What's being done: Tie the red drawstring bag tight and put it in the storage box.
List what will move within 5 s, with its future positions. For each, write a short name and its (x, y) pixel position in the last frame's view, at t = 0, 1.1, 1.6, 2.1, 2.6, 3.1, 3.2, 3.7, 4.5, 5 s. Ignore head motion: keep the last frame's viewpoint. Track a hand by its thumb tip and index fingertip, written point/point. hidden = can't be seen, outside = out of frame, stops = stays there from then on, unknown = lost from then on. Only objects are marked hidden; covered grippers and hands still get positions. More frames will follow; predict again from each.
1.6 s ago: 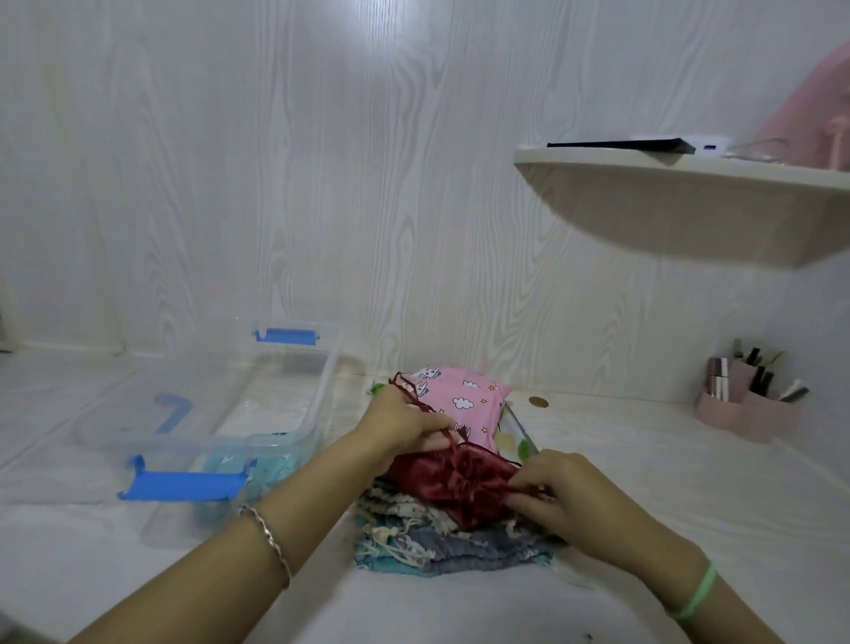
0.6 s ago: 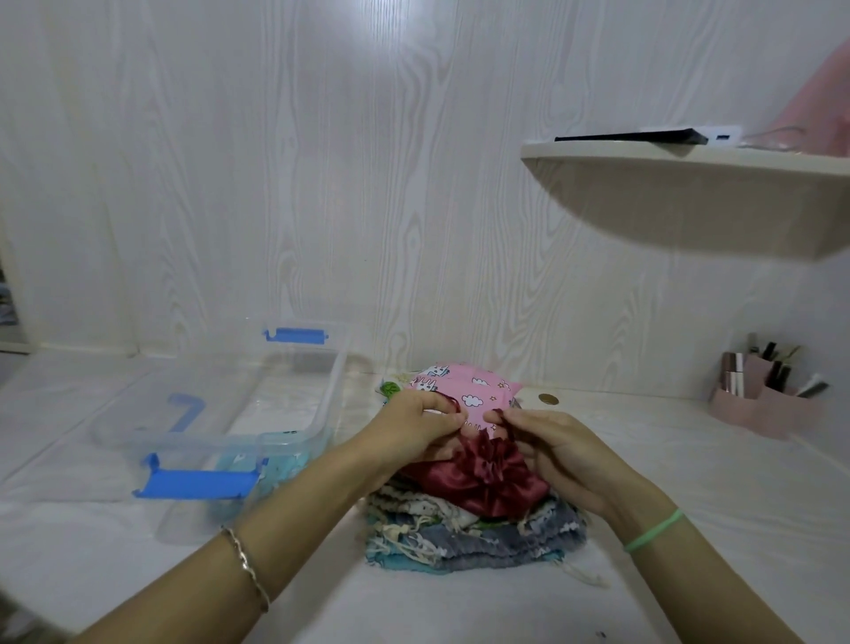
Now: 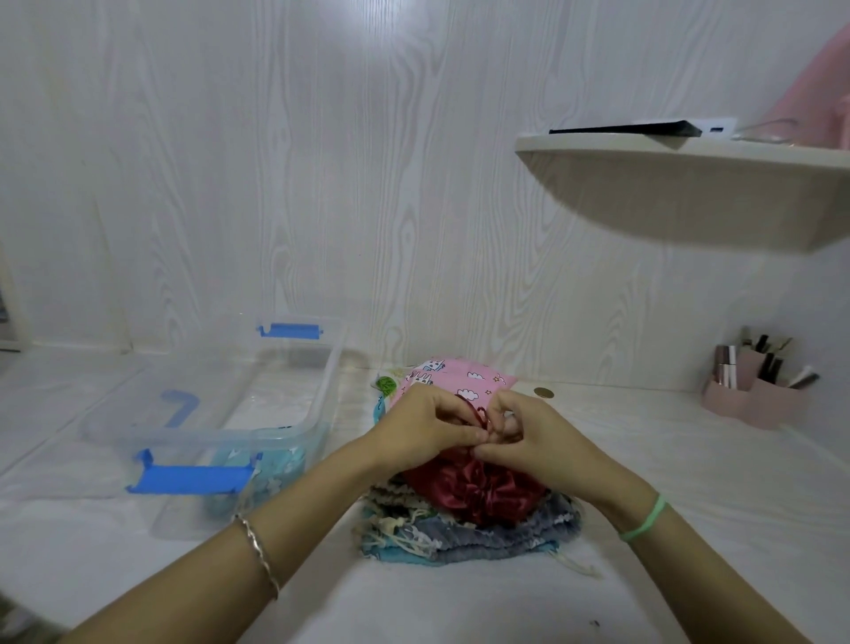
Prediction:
red satin drawstring bag: (475, 486) (469, 469) (473, 469) (472, 473) (467, 458) (461, 455) (463, 456) (470, 469) (464, 455) (457, 459)
left hand: (484, 440)/(487, 439) (472, 426)/(474, 427) (471, 422)/(473, 424) (477, 420)/(477, 427) (440, 421)/(435, 431) (446, 402)/(446, 412) (449, 407)/(453, 414) (450, 426)/(442, 440) (435, 398)/(419, 409) (413, 398)/(399, 419)
right hand: (474, 454)/(500, 436) (479, 437)/(503, 420) (480, 426)/(493, 425) (482, 423)/(481, 435) (519, 424)/(520, 442) (508, 405)/(501, 416) (506, 398)/(500, 410) (501, 410)/(490, 414) (508, 405)/(523, 418) (505, 424)/(508, 438)

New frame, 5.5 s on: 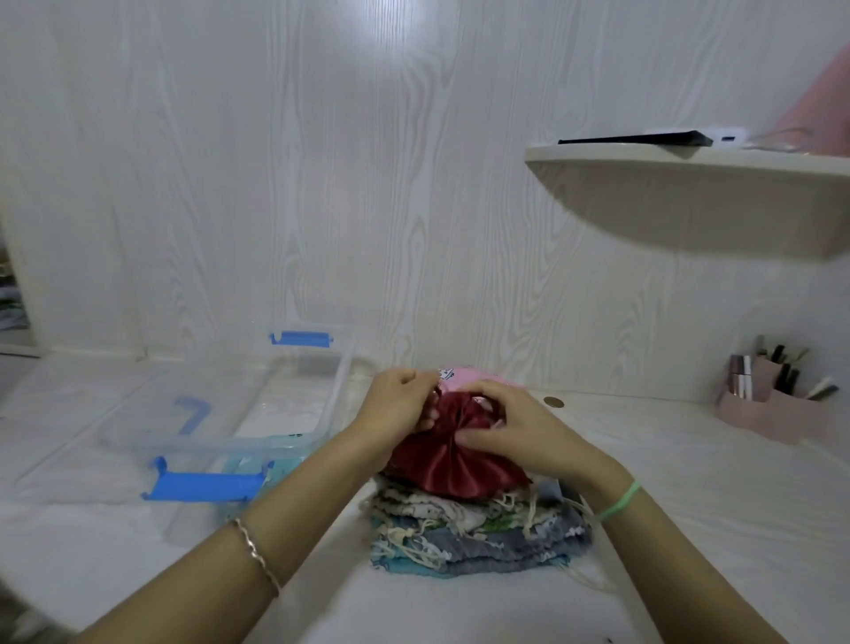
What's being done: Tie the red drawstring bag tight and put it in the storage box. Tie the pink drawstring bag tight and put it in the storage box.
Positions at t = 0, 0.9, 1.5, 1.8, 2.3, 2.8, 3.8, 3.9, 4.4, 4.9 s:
red satin drawstring bag: (452, 454) (203, 341) (212, 433) (221, 442) (231, 433) stops
pink unicorn drawstring bag: (465, 381) (465, 381) (465, 381) (465, 381) (465, 381) (478, 432) (494, 367) (491, 364) (471, 384) (467, 414)
pink unicorn drawstring bag: hidden hidden hidden hidden hidden hidden (508, 429) (470, 456) stops
left hand: (439, 375)/(443, 391) (262, 297)/(283, 345) (249, 408)/(247, 411) unknown
right hand: (451, 441)/(445, 392) (261, 359)/(245, 338) (253, 467)/(240, 461) (283, 432)/(282, 437) (320, 330)/(306, 351) (514, 459)/(496, 460) (544, 331)/(528, 340) (539, 321)/(524, 328) (541, 323)/(530, 332) (548, 337)/(558, 347)

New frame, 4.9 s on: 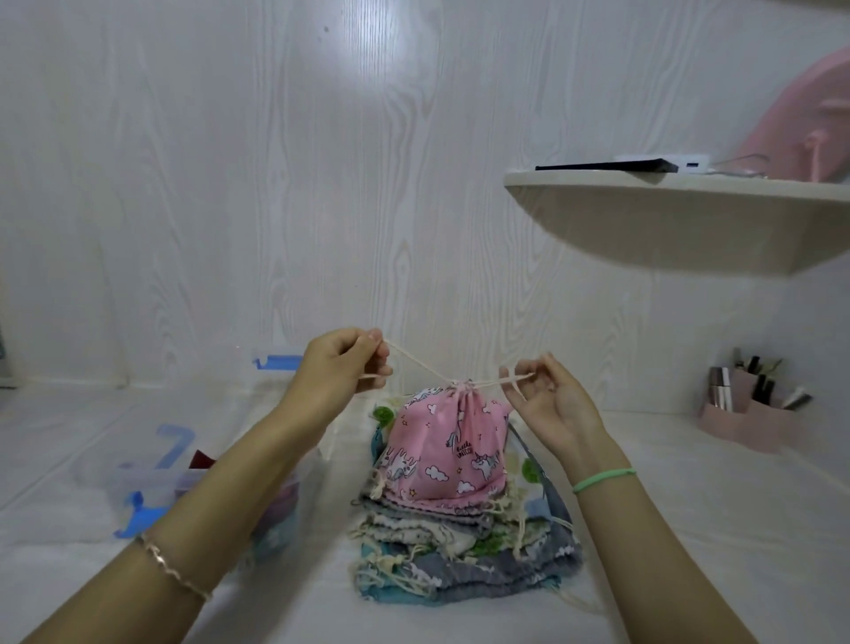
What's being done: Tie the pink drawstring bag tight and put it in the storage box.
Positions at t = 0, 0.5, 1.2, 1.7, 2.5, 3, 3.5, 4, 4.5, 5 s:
pink unicorn drawstring bag: (449, 441) (433, 417) (425, 426) (435, 442) (437, 436) (426, 448) (430, 450) (428, 452) (422, 456) (419, 454)
left hand: (373, 330)/(386, 356) (458, 315)/(466, 342) (449, 374)/(446, 397) (458, 369)/(451, 394) (398, 345)/(414, 348) (424, 333)/(438, 339) (467, 373)/(442, 359) (441, 397)/(432, 378) (455, 398)/(449, 396) (442, 381)/(442, 391)
right hand: (532, 356)/(541, 366) (448, 365)/(438, 380) (463, 388)/(446, 356) (465, 392)/(454, 387) (497, 343)/(483, 342) (445, 383)/(467, 407) (454, 377)/(445, 391) (462, 373)/(448, 378) (458, 371)/(451, 381) (442, 392)/(461, 372)

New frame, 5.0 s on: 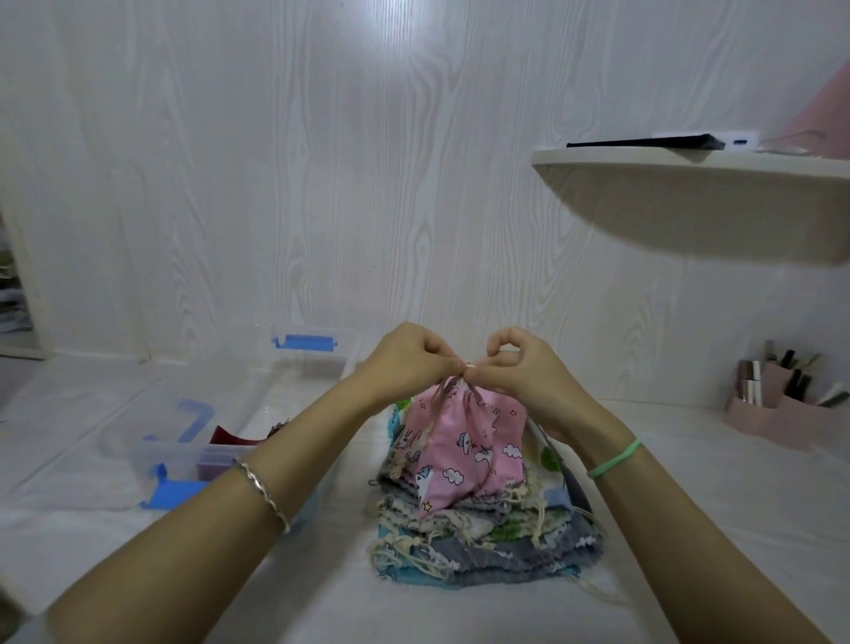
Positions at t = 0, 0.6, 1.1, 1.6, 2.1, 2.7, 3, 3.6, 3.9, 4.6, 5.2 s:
left hand: (464, 365)/(464, 374) (468, 356)/(461, 372) (466, 357)/(462, 383) (464, 361)/(465, 379) (464, 362)/(459, 365) (485, 367)/(487, 356) (492, 383)/(496, 367) (485, 379)/(463, 361) (478, 387)/(468, 352) (481, 377)/(480, 368) (468, 372)/(464, 394)
right hand: (464, 376)/(485, 356) (466, 365)/(464, 380) (470, 370)/(466, 374) (470, 368)/(468, 370) (494, 379)/(491, 391) (479, 392)/(474, 397) (488, 396)/(486, 406) (481, 383)/(482, 381) (478, 382)/(473, 370) (477, 374)/(478, 389) (476, 374)/(478, 378)

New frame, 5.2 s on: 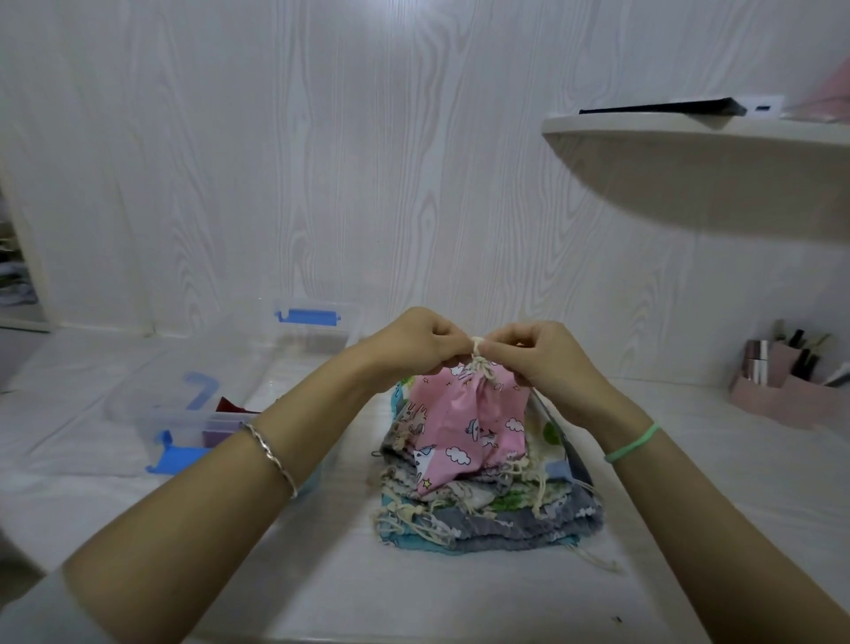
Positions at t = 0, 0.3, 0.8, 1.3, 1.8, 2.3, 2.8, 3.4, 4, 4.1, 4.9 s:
pink unicorn drawstring bag: (470, 421) (470, 420) (475, 421) (445, 320) (254, 298) (248, 406) (261, 412) (273, 416) (297, 415) stops
pink unicorn drawstring bag: hidden hidden hidden (433, 393) (433, 393) (433, 393) (433, 393) (433, 393) (433, 393) (433, 393) (484, 384)
left hand: (472, 346)/(467, 367) (476, 344)/(474, 361) (456, 353)/(463, 368) (395, 266)/(398, 340) (272, 303)/(277, 284) (256, 390)/(261, 388) (242, 446)/(247, 441) unknown
right hand: (480, 347)/(482, 351) (483, 342)/(480, 349) (506, 366)/(496, 351) (454, 255)/(458, 242) (284, 303)/(273, 284) (245, 404)/(251, 408) (306, 421)/(301, 424) (307, 414)/(312, 414) (440, 296)/(419, 307) (475, 339)/(459, 352) (512, 422)/(507, 425)

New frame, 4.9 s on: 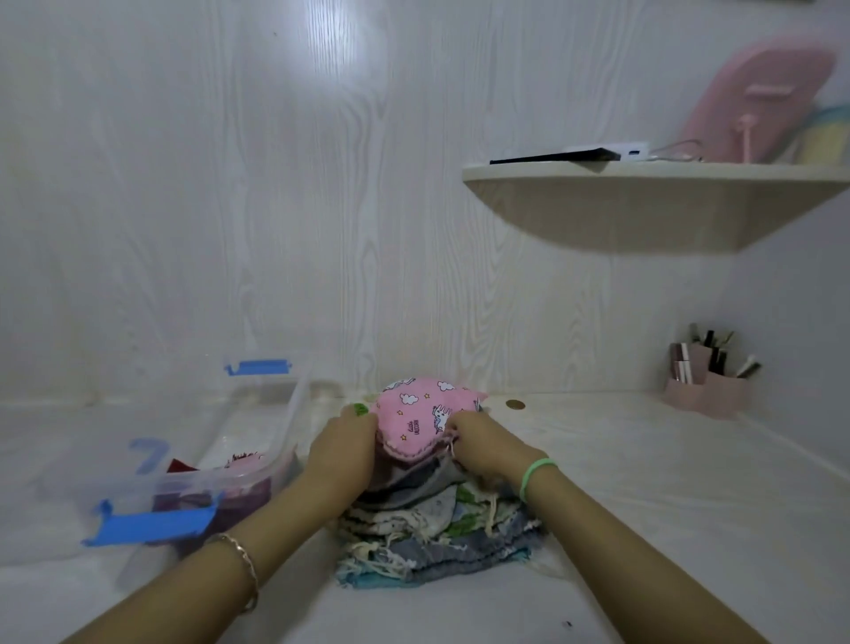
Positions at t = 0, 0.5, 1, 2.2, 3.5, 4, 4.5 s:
pink unicorn drawstring bag: (420, 414) (418, 368) (421, 342) (380, 405) (372, 428) (381, 430) (376, 422)
grey drawstring bag: (412, 478) (406, 414) (361, 493) stops
left hand: (362, 440)/(370, 433) (368, 347)/(375, 352) (371, 289)/(382, 292) (314, 304)/(311, 324) (406, 284)/(411, 325) (397, 342)/(394, 349) (397, 331)/(392, 342)
right hand: (461, 448)/(457, 451) (479, 363)/(462, 365) (487, 313)/(471, 315) (481, 339)/(470, 345) (383, 308)/(390, 334) (404, 320)/(396, 326) (413, 334)/(417, 340)

